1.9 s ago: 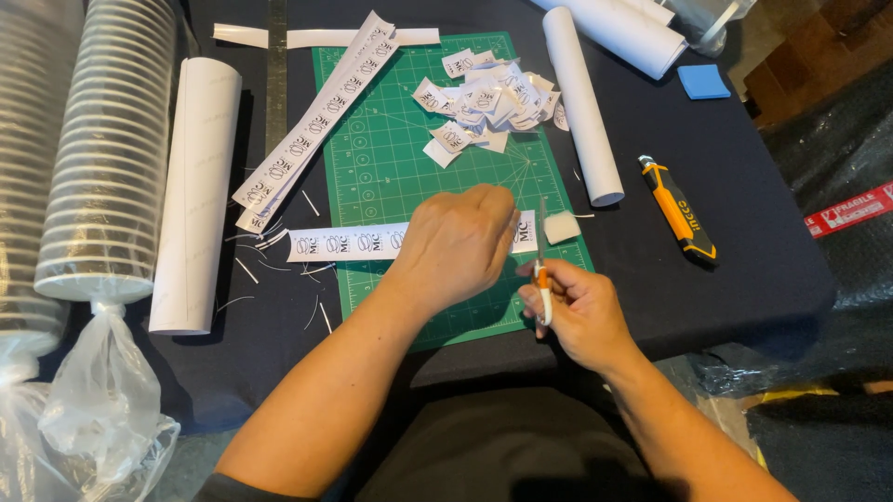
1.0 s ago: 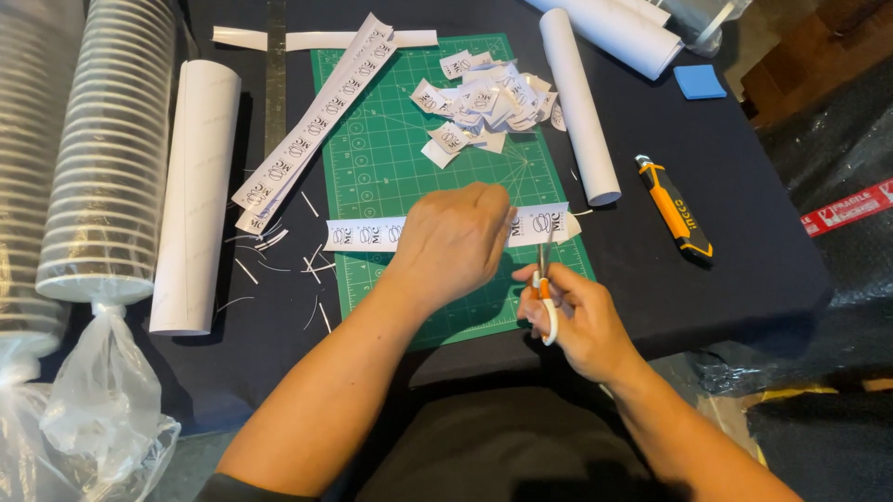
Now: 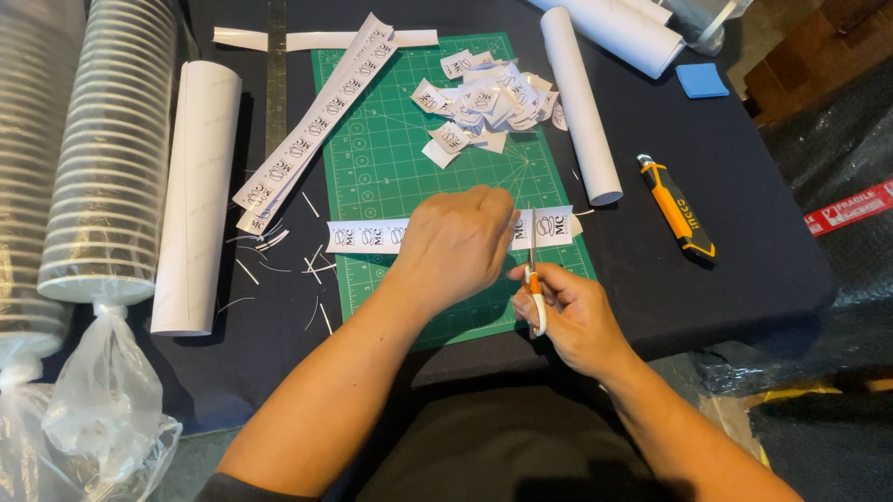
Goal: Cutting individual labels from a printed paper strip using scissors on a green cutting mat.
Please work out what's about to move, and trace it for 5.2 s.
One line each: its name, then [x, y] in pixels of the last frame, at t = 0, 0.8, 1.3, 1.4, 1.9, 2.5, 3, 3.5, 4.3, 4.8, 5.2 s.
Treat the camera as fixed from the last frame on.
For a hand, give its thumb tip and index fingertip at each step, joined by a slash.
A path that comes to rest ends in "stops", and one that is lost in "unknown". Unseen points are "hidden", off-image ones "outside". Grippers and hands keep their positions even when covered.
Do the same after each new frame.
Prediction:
orange and white scissors: [533, 273] [533, 274] [561, 250] [580, 234] [576, 253] [538, 275] [539, 275] [536, 273] [536, 273] [545, 266] [605, 212]
printed label strip: [449, 231] [450, 231] [428, 235] [429, 235] [462, 229] [469, 232] [469, 232] [469, 230] [468, 233] [450, 234] [480, 229]
right hand: [513, 298]/[510, 279] [513, 301]/[513, 282] [530, 274]/[531, 253] [537, 257]/[546, 232] [555, 272]/[548, 256] [517, 297]/[513, 279] [518, 297]/[514, 279] [516, 296]/[514, 277] [516, 296]/[516, 280] [524, 284]/[523, 269] [559, 228]/[575, 208]

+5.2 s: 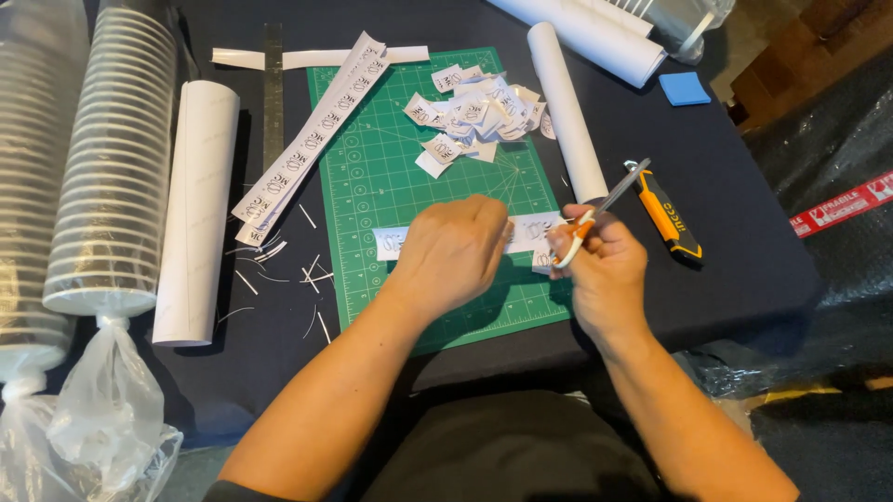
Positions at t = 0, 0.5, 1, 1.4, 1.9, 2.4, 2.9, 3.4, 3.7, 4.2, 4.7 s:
orange and white scissors: [592, 218] [537, 285] [527, 280] [528, 281] [527, 280] [527, 280] [550, 257] [582, 230] [536, 284] [522, 281] [522, 279]
printed label strip: [472, 237] [469, 235] [470, 238] [470, 239] [471, 238] [471, 238] [453, 241] [503, 230] stops
right hand: [548, 234]/[563, 214] [517, 306]/[512, 285] [508, 303]/[504, 284] [508, 303]/[504, 286] [508, 302]/[506, 285] [508, 303]/[508, 290] [524, 283]/[524, 263] [554, 246]/[553, 234] [517, 306]/[511, 285] [504, 304]/[500, 287] [504, 304]/[501, 286]

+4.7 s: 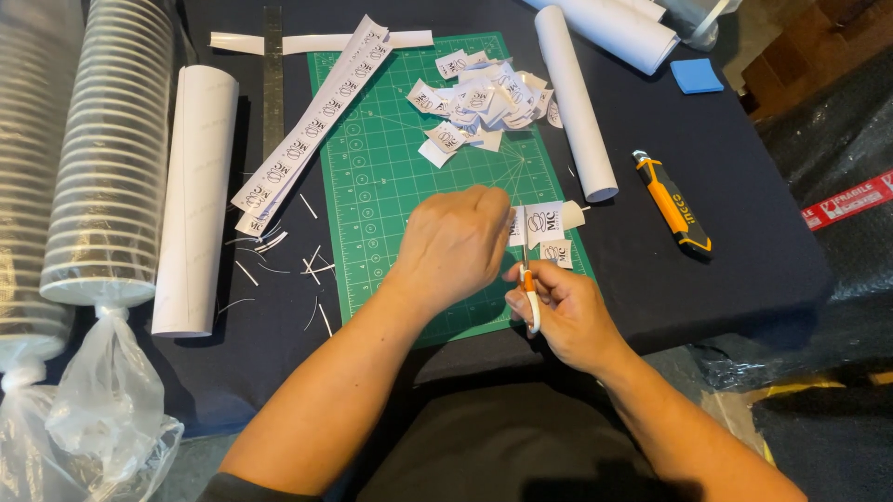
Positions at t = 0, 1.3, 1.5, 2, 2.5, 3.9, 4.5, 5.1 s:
orange and white scissors: [527, 272] [573, 228] [592, 214] [535, 279] [525, 273] [522, 274] [565, 236] [615, 200]
printed label strip: [513, 224] [521, 234] [522, 226] [512, 221] [516, 224] [514, 224] [517, 234] [534, 203]
left hand: [503, 213]/[491, 228] [508, 217]/[500, 235] [503, 213]/[494, 228] [496, 208]/[488, 224] [501, 214]/[492, 228] [503, 211]/[492, 228] [504, 218]/[499, 233] [512, 214]/[518, 203]
right hand: [509, 297]/[506, 279] [529, 250]/[536, 230] [546, 231]/[559, 210] [515, 302]/[512, 279] [506, 297]/[503, 277] [504, 297]/[504, 283] [530, 255]/[534, 236] [570, 214]/[579, 197]

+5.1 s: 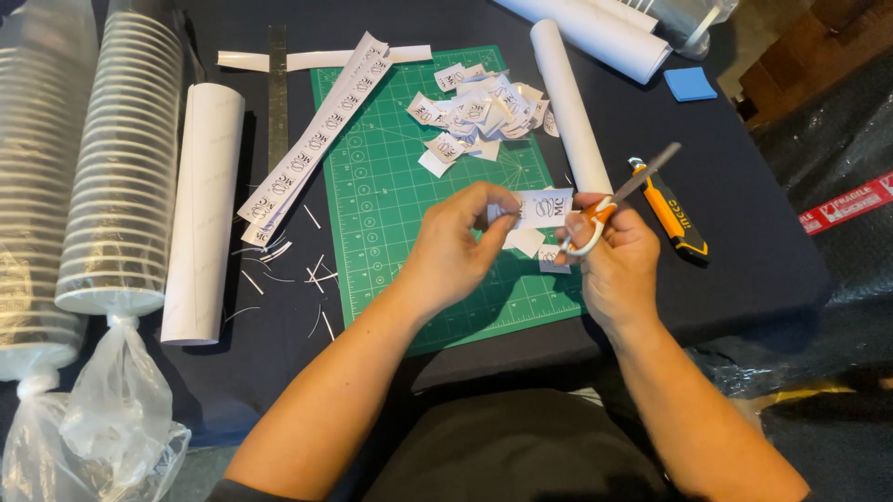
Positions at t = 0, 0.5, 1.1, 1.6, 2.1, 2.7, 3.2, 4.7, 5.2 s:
orange and white scissors: [610, 205] [551, 259] [530, 257] [528, 254] [527, 255] [527, 256] [529, 257] [580, 222] [554, 229]
printed label strip: [530, 209] [517, 201] [527, 208] [525, 206] [525, 206] [525, 206] [508, 211] [513, 234] [506, 213]
left hand: [509, 220]/[515, 209] [503, 215]/[510, 196] [513, 223]/[514, 201] [510, 220]/[508, 200] [512, 222]/[510, 202] [509, 221]/[506, 203] [507, 221]/[505, 203] [521, 240]/[519, 244] [509, 214]/[509, 214]
right hand: [567, 219]/[576, 203] [528, 279]/[520, 264] [513, 278]/[509, 260] [507, 276]/[504, 258] [507, 276]/[507, 262] [506, 279]/[509, 267] [509, 279]/[511, 267] [532, 240]/[551, 218] [519, 255]/[526, 234]

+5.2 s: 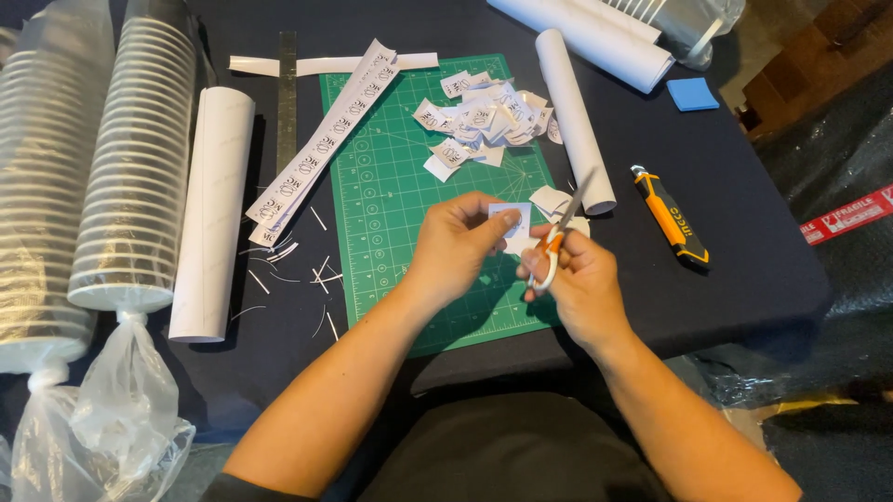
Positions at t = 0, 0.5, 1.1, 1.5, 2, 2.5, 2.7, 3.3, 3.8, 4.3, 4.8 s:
orange and white scissors: [558, 234] [527, 271] [528, 270] [527, 271] [525, 271] [524, 271] [526, 272] [527, 271] [561, 260] [589, 265] [589, 267]
printed label strip: [511, 218] [507, 219] [508, 219] [507, 220] [506, 219] [505, 219] [508, 224] [508, 228] [494, 211] [473, 114] hidden
left hand: [514, 218]/[514, 219] [513, 216]/[512, 221] [514, 217]/[513, 222] [512, 217]/[511, 223] [511, 216]/[510, 223] [511, 216]/[509, 224] [513, 220]/[511, 229] [513, 226]/[513, 232] [493, 212]/[502, 216] [480, 128]/[476, 110] [591, 230]/[616, 211]
right hand: [523, 259]/[530, 239] [507, 291]/[504, 276] [506, 292]/[503, 274] [505, 292]/[503, 275] [505, 291]/[504, 277] [502, 292]/[504, 282] [504, 293]/[505, 283] [505, 291]/[507, 284] [535, 278]/[533, 267] [572, 283]/[559, 273] [579, 287]/[557, 280]

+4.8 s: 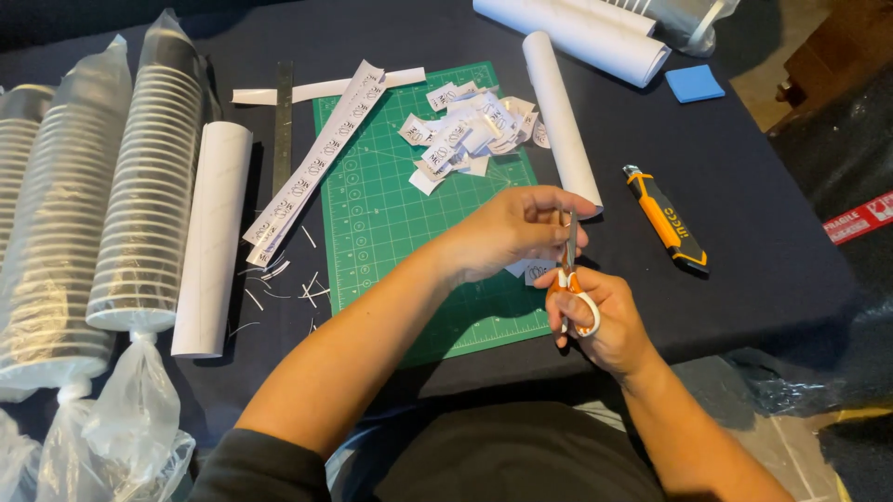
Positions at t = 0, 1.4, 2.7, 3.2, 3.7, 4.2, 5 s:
orange and white scissors: [569, 273] [584, 220] [641, 104] [643, 102] [642, 101] [642, 100] [636, 104]
small cut paper label: [557, 235] [557, 235] [551, 214] [528, 201] hidden hidden hidden
left hand: [565, 237]/[591, 216] [533, 265]/[522, 257] [541, 226]/[545, 209] [511, 174]/[511, 159] [532, 184]/[529, 179] [549, 230]/[563, 225] [531, 225]/[527, 228]
right hand: [558, 294]/[540, 287] [564, 242]/[588, 214] [609, 110]/[636, 93] [614, 111]/[639, 93] [614, 110]/[639, 92] [612, 109]/[635, 92] [605, 113]/[629, 96]

